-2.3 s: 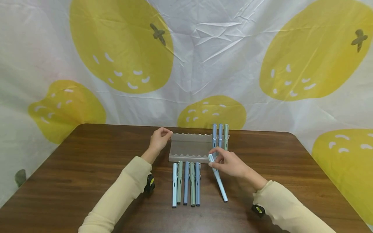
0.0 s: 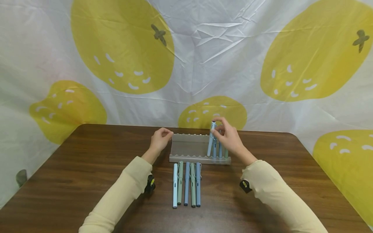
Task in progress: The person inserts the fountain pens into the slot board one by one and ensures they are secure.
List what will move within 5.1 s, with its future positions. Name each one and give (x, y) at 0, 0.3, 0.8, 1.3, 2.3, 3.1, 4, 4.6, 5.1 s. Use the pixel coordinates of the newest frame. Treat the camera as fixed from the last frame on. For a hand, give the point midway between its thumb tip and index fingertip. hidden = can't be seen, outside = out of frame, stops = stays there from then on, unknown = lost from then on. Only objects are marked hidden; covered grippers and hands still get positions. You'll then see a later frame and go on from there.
right hand: (212, 125) (211, 127) (211, 128) (210, 130) (210, 129) (209, 128) (207, 145) (203, 161) (200, 165)

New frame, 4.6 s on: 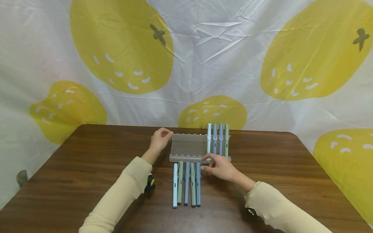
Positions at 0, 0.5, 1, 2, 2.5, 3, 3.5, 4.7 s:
slate blue fountain pen: (198, 185) (198, 185) (210, 185) (213, 187) (212, 179) (209, 165) (208, 153) (205, 139)
right hand: (203, 161) (200, 165) (204, 166) (202, 169) (204, 157) (206, 145) (206, 135) (206, 126)

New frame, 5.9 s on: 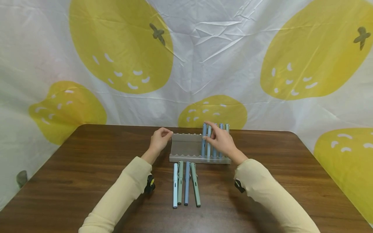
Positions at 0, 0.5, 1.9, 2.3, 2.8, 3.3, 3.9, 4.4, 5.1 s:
green fountain pen: (195, 184) (195, 184) (195, 184) (195, 184) (196, 185) (202, 188) (204, 191) (206, 189) (205, 178)
right hand: (205, 129) (204, 128) (199, 153) (197, 163) (195, 164) (199, 166) (195, 171) (196, 168) (198, 154)

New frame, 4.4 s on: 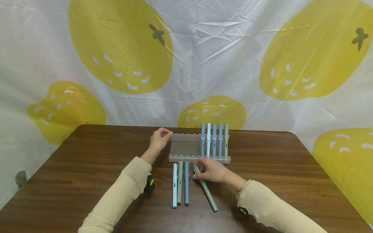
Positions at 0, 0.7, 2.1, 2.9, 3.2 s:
green fountain pen: (206, 189) (205, 177) (201, 144) (198, 138) (198, 140)
right hand: (196, 168) (198, 154) (202, 125) stops

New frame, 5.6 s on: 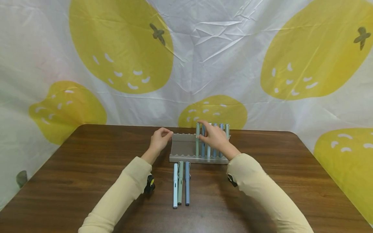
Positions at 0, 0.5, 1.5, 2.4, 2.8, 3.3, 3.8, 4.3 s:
slate blue fountain pen: (188, 184) (188, 184) (188, 184) (188, 184) (188, 184) (195, 186) (196, 188) (198, 191)
right hand: (198, 128) (199, 129) (194, 154) (188, 160) (190, 164) (193, 165) (192, 167) (191, 172)

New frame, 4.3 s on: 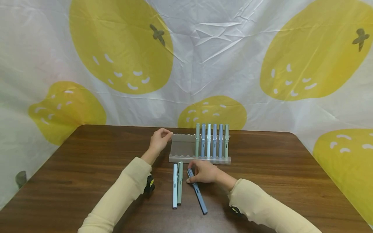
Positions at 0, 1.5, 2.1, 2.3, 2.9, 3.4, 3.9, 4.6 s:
slate blue fountain pen: (198, 192) (199, 176) (198, 159) (197, 152) (196, 141) (194, 138) (192, 140) (192, 142)
right hand: (191, 172) (192, 154) (197, 139) (197, 135) (197, 124) (196, 122) (194, 127) (193, 128)

